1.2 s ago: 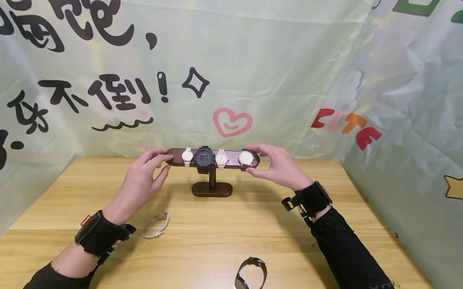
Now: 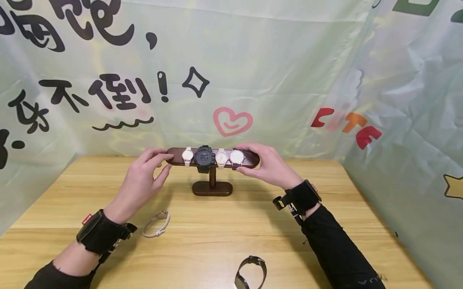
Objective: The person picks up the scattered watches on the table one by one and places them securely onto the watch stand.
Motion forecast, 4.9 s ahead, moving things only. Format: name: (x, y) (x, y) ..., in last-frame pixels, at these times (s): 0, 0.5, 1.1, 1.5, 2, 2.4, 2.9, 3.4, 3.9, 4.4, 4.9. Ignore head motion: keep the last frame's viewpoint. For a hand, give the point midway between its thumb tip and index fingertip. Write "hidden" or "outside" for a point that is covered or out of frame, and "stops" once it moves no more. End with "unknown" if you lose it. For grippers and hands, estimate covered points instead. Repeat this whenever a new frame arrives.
black analog watch: (250, 273) (250, 273) (250, 273) (250, 273) (250, 273) (249, 276) (244, 276) (234, 257) (230, 236) (226, 218) (220, 205)
left hand: (173, 162) (174, 162) (174, 163) (175, 165) (179, 171) (184, 175) (187, 180) (191, 184) (196, 187) (205, 195) (216, 208)
right hand: (240, 160) (243, 161) (253, 187) (250, 219) (247, 252) (246, 264) (244, 263) (237, 242) (235, 221) (233, 204) (227, 191)

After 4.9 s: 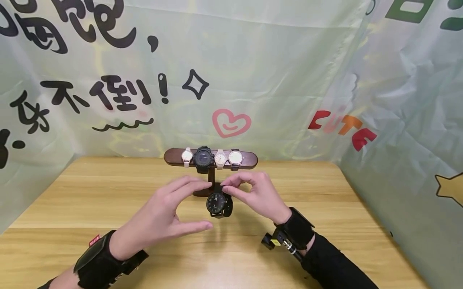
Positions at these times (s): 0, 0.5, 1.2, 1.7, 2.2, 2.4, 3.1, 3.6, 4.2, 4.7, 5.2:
black analog watch: (218, 204) (209, 200) (206, 199) (204, 199) (196, 193) (193, 191) (183, 183) (168, 172) (156, 164) (156, 158) (165, 157)
left hand: (215, 206) (216, 202) (213, 203) (212, 202) (205, 197) (202, 195) (191, 186) (175, 175) (162, 166) (163, 160) (170, 158)
right hand: (226, 190) (218, 187) (215, 189) (214, 191) (225, 182) (236, 173) (252, 161) stops

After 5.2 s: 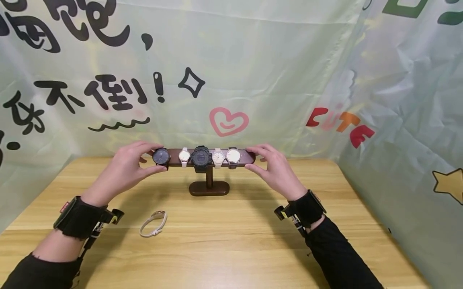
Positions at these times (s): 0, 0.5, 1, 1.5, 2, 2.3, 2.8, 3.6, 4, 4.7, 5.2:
black analog watch: (161, 157) (167, 156) stops
rose-gold watch with thin white strap: (154, 223) (154, 223) (154, 223) (154, 223) (154, 223) (154, 223) (154, 223) (156, 223) (161, 218) stops
left hand: (167, 158) (172, 158) (176, 158) (177, 157) (165, 159) (159, 186) (155, 220) (158, 220) (166, 226) stops

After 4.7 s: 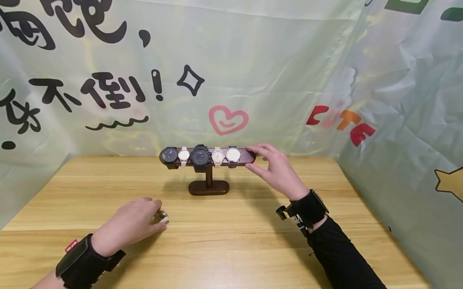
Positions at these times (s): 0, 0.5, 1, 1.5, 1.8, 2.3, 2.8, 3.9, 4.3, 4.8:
rose-gold watch with thin white strap: (161, 218) (160, 217) (173, 209) (181, 200) (183, 199) (192, 208) (199, 217) (202, 201) stops
left hand: (164, 225) (166, 223) (177, 212) (186, 203) (188, 202) (197, 213) (197, 224) (200, 208) stops
right hand: (250, 158) (250, 158) (250, 158) (253, 157) (248, 161) (216, 194) (207, 215) (210, 216) (205, 218) (205, 206)

